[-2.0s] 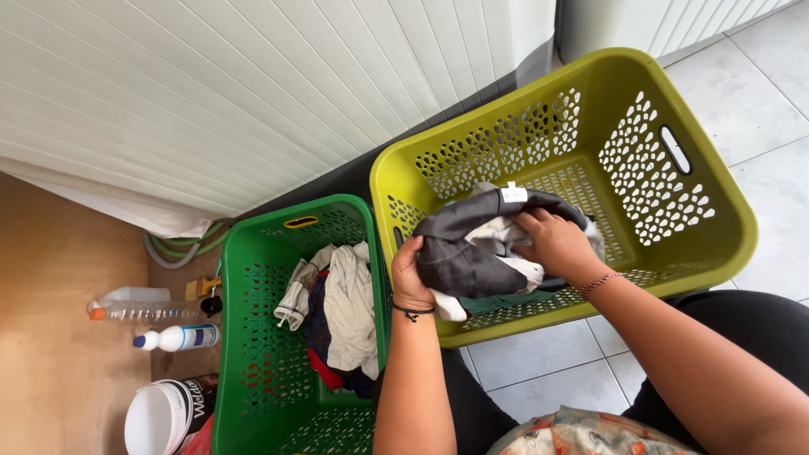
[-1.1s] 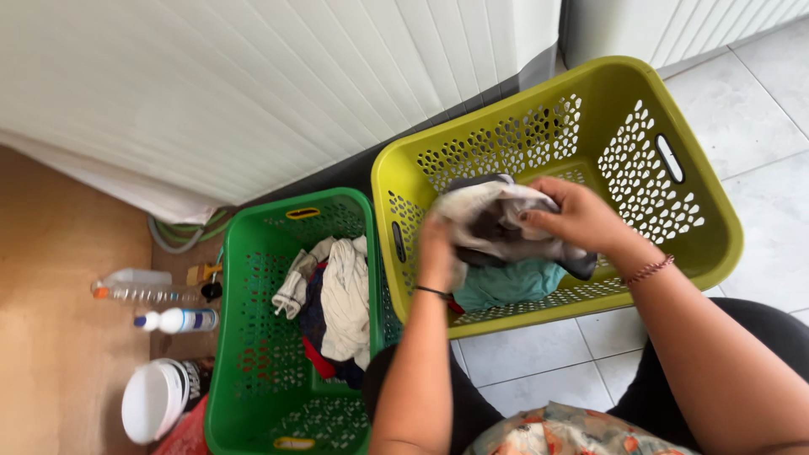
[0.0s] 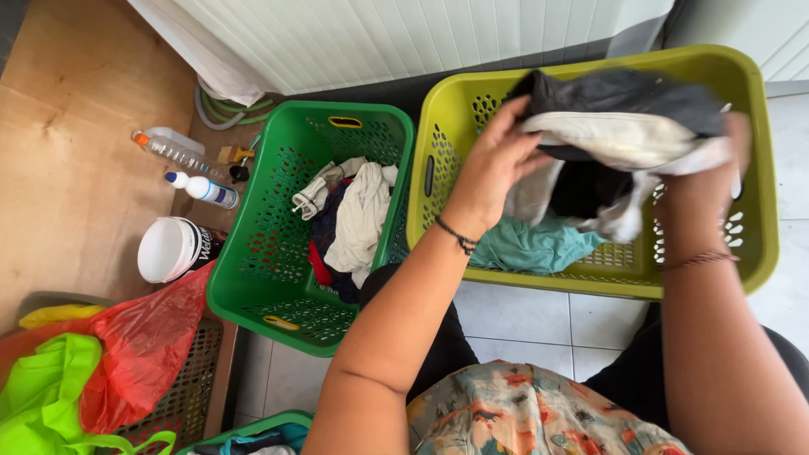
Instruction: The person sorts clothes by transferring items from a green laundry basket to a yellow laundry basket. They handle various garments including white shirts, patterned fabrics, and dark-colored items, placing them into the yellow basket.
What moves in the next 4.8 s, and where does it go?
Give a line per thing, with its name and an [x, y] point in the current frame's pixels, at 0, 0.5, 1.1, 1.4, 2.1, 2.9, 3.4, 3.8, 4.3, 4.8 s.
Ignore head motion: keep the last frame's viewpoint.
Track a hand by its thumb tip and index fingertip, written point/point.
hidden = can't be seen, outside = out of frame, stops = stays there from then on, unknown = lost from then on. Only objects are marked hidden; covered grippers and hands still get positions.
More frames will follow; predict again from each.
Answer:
black and light grey garment: [607, 145] [597, 192] [554, 244] stops
white long-sleeved shirt: [362, 221] [362, 221] [362, 221] [362, 221] [379, 215] [360, 176] [482, 193] [544, 199] [539, 218] [499, 212]
left hand: [530, 136]/[539, 98] [532, 204]/[492, 148] [460, 198]/[459, 168] [380, 216]/[372, 206] [389, 250]/[389, 245] [395, 168]/[402, 159] [476, 257]/[462, 187] [435, 225]/[410, 196] [409, 183]/[411, 172] [517, 135]/[529, 117]
right hand: [720, 116]/[701, 98] [573, 175]/[585, 143] [501, 279]/[492, 254] [508, 278]/[504, 251] [531, 279]/[534, 260] [492, 244]/[494, 210] [776, 134]/[731, 106] outside [808, 152]/[790, 139] [546, 209]/[536, 190]

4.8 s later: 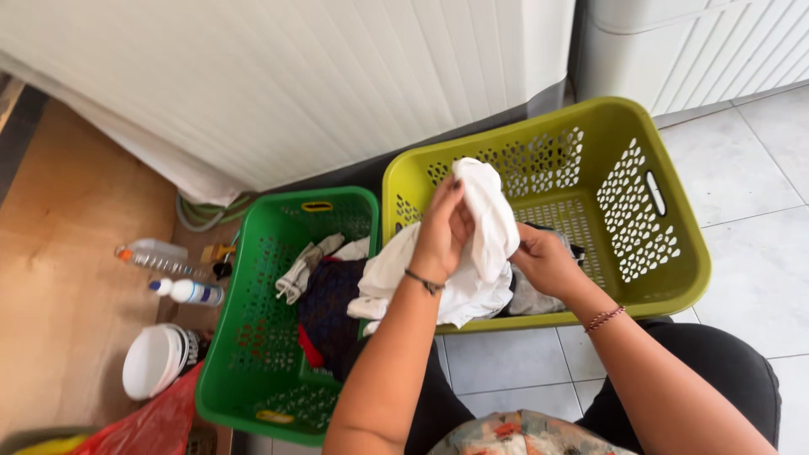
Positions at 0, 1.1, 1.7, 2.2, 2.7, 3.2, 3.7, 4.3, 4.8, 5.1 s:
white long-sleeved shirt: [455, 259] [410, 266] [449, 262] [451, 256] [476, 262] [522, 244] [583, 181] [509, 260] [504, 269] [489, 271]
left hand: [461, 190]/[469, 172] [453, 253]/[472, 230] [454, 235]/[460, 232] [446, 235]/[451, 227] [487, 259]/[474, 237] [498, 222]/[512, 216] [489, 115]/[500, 102] [447, 260]/[430, 205] [469, 235]/[478, 225] [469, 223]/[478, 215]
right hand: [500, 248]/[490, 232] [474, 259]/[485, 257] [524, 231]/[516, 235] [503, 250]/[518, 229] [525, 232]/[515, 222] [614, 192]/[597, 170] [680, 188]/[675, 193] [563, 201]/[554, 201] [551, 221]/[555, 199] [522, 270]/[536, 255]

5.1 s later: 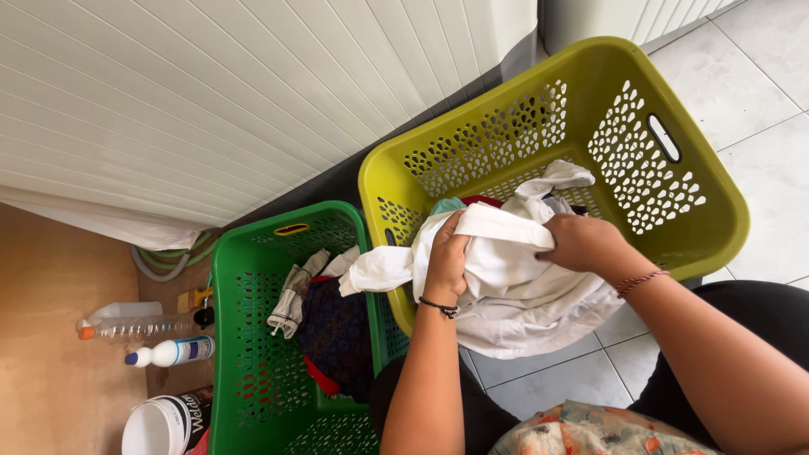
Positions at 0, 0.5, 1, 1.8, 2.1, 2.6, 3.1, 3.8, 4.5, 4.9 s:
white long-sleeved shirt: [512, 278] [520, 269] [503, 273] [517, 263] [517, 254] [497, 254] [521, 258] stops
left hand: [473, 222]/[480, 210] [517, 257]/[501, 230] [479, 225]/[489, 213] [467, 224]/[475, 222] [430, 252]/[440, 243] [462, 224]/[465, 219] [507, 247]/[480, 228] [477, 232]/[485, 234] [481, 232]/[463, 231] [470, 233]/[474, 228]
right hand: [539, 260]/[549, 238] [542, 217]/[530, 205] [512, 261]/[523, 244] [533, 211]/[516, 214] [566, 192]/[577, 194] [512, 247]/[520, 230] [547, 203]/[544, 222] [530, 241]/[531, 231] [561, 221]/[548, 216] [543, 253]/[537, 242]

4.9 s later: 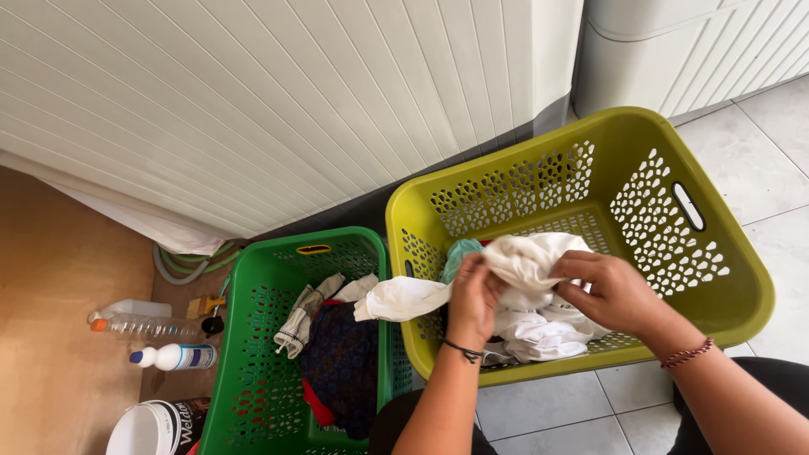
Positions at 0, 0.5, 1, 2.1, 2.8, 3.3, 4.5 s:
left hand: [485, 263]/[489, 258] [487, 268]/[491, 266] [502, 277]/[502, 261] [479, 262]/[483, 267] [478, 264]/[486, 255] [485, 266]/[495, 264] [529, 286]/[525, 275]
right hand: [556, 288]/[551, 276] [540, 293]/[549, 275] [532, 305]/[532, 286] [630, 239]/[619, 231] [532, 283]/[538, 274] [532, 287]/[528, 281] [557, 274]/[553, 272]

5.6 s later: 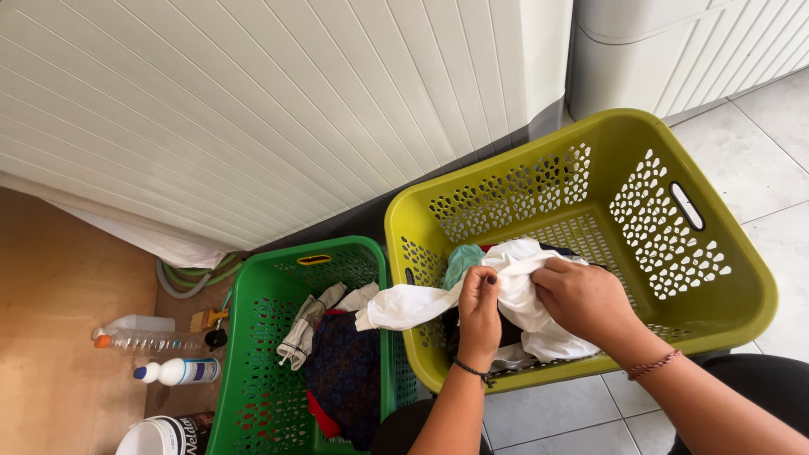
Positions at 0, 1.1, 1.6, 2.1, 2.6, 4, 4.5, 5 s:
white long-sleeved shirt: [525, 293] [528, 280] [539, 286] [531, 279] [533, 279] [527, 275] stops
left hand: [499, 276]/[502, 275] [523, 291]/[528, 278] [505, 273]/[502, 257] [516, 277]/[504, 252] [508, 296]/[506, 265] [515, 277]/[520, 267] [491, 267]/[498, 261] [490, 269]/[501, 263]
right hand: [536, 287]/[540, 286] [534, 292]/[535, 286] [556, 260]/[564, 258] [538, 285]/[538, 277] [539, 284]/[561, 288] [544, 269]/[543, 269] [547, 259]/[548, 256] [532, 294]/[526, 264]

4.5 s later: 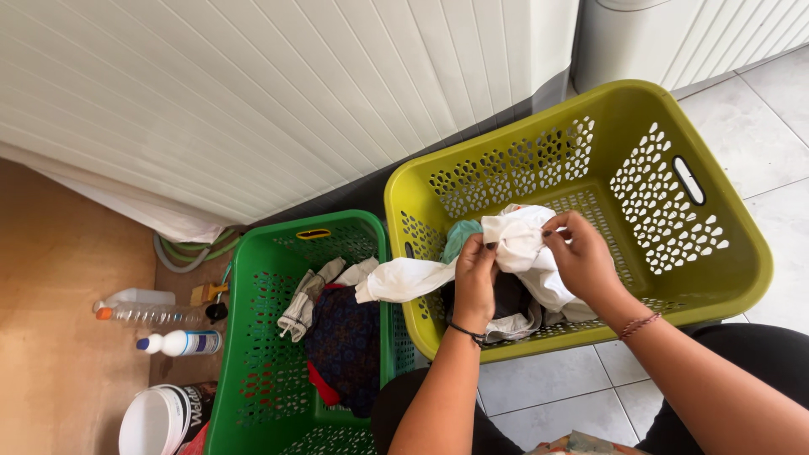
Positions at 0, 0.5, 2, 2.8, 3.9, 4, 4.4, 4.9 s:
white long-sleeved shirt: [528, 250] [526, 246] [536, 257] [534, 255] [564, 243] [550, 231] [530, 248] [575, 236]
left hand: [490, 243]/[497, 237] [490, 245]/[500, 239] [501, 250]/[504, 246] [517, 259]/[512, 247] [520, 255]/[525, 245] [493, 237]/[499, 231] [495, 250]/[483, 221] [492, 252]/[495, 236]
right hand: [547, 236]/[548, 233] [531, 270]/[526, 240] [545, 243]/[541, 234] [537, 250]/[538, 238] [625, 190]/[616, 179] [611, 205]/[662, 160] [553, 240]/[545, 223] [646, 179]/[635, 155]

